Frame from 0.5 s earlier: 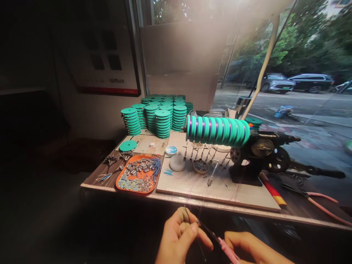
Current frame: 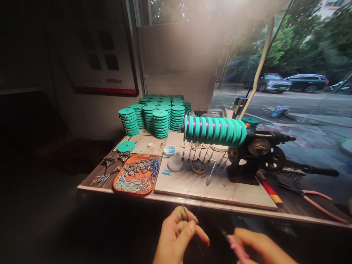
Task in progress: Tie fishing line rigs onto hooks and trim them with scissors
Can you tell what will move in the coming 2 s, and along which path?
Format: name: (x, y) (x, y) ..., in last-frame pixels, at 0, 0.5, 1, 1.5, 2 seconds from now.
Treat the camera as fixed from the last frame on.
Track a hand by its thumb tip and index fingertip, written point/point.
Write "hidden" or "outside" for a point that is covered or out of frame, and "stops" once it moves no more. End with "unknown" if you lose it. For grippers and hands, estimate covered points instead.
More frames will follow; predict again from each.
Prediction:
thin fishing line rig: (193, 219) (195, 213) (198, 209) (188, 187) (202, 167)
left hand: (199, 217)/(196, 223) (206, 218)/(199, 214) (214, 238)/(205, 213) (168, 182)/(174, 184) (193, 183)/(196, 167)

